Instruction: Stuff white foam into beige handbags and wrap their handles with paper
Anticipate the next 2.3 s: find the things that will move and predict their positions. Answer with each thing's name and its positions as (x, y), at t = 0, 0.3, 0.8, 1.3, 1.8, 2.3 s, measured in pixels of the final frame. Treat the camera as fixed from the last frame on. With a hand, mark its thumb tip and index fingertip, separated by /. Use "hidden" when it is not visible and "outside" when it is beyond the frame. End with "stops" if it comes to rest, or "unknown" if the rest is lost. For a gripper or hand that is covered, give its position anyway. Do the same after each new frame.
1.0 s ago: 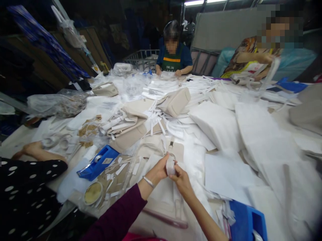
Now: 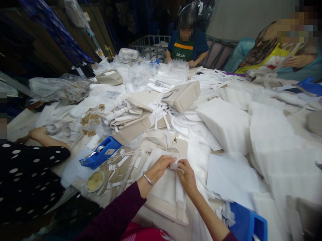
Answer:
white paper handle wrap: (176, 165) (179, 179) (181, 185) (183, 187) (180, 188) (181, 183)
left hand: (178, 159)/(175, 163) (177, 164)/(174, 167) (176, 167)/(173, 169) (183, 182)/(181, 183) (181, 186)/(182, 189) (187, 192)/(182, 187)
right hand: (180, 170)/(177, 167) (184, 181)/(186, 178) unknown

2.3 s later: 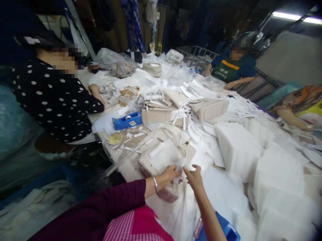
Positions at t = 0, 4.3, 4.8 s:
white paper handle wrap: (181, 167) (178, 179) (185, 181)
left hand: (184, 174)/(180, 171) (185, 173)/(183, 176) (192, 182)/(188, 179)
right hand: (182, 166)/(190, 166) (179, 198)/(179, 213) outside

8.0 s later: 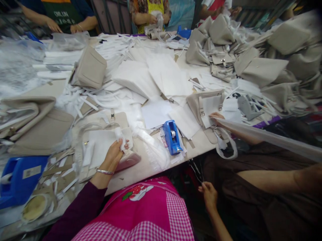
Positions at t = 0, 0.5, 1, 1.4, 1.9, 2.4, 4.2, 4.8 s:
beige handbag with foam sheet: (105, 145) (104, 149) (105, 147) (105, 148) (104, 148) (104, 148) (99, 149) (98, 149)
white paper handle wrap: (122, 141) (122, 143) (121, 141) (121, 142) (121, 142) (121, 141) (118, 146) (116, 144)
bunch of beige strips: (189, 143) (189, 143) (189, 143) (189, 143) (192, 150) hidden (145, 125) (138, 124)
left hand: (124, 139)/(125, 140) (124, 139)/(125, 140) (125, 139)/(124, 140) (125, 140)/(124, 140) (124, 139)/(124, 140) (124, 139)/(124, 141) (117, 139)/(119, 142) (116, 139)/(119, 143)

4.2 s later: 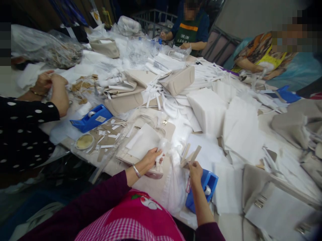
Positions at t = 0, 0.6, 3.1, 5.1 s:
right hand: (188, 161)/(189, 163) (175, 157)/(175, 160) (170, 151)/(159, 151) (180, 196)/(180, 203)

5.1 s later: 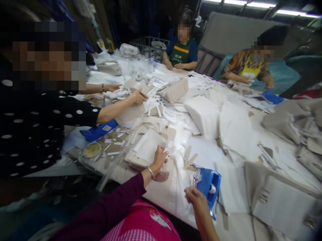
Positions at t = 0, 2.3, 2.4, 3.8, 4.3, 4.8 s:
beige handbag with foam sheet: (150, 149) (149, 155) (147, 155) (140, 150) stops
white paper handle wrap: (167, 153) (152, 154) (152, 154) (152, 154) (152, 154) hidden
long plastic-sleeved strap: (115, 164) hidden hidden (79, 131) (117, 132) (135, 120)
left hand: (168, 152)/(164, 150) (142, 145)/(145, 142) (136, 142)/(139, 140) (100, 127)/(101, 130) (123, 141)/(127, 146) (136, 123)/(142, 125)
right hand: (186, 192)/(188, 200) (164, 150)/(170, 148) (165, 150)/(171, 148) (125, 117)/(128, 124) (154, 110)/(155, 112) (149, 134)/(145, 140)

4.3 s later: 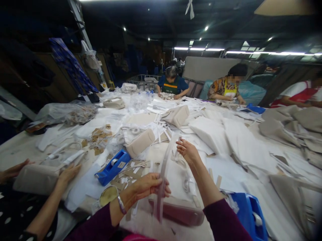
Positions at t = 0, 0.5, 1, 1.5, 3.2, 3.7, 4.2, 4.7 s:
long plastic-sleeved strap: (165, 171) (170, 154) (166, 155) (167, 158) (182, 173) (168, 159) (168, 159) (171, 156)
left hand: (163, 179)/(168, 184) (170, 155)/(173, 156) (165, 155)/(168, 157) (167, 150)/(169, 152) (173, 146)/(175, 154) (170, 155)/(170, 156) (169, 157)/(171, 158) (171, 160)/(172, 160)
right hand: (182, 139)/(182, 141) (179, 163)/(176, 171) (171, 161)/(171, 164) (169, 170)/(167, 173) unknown

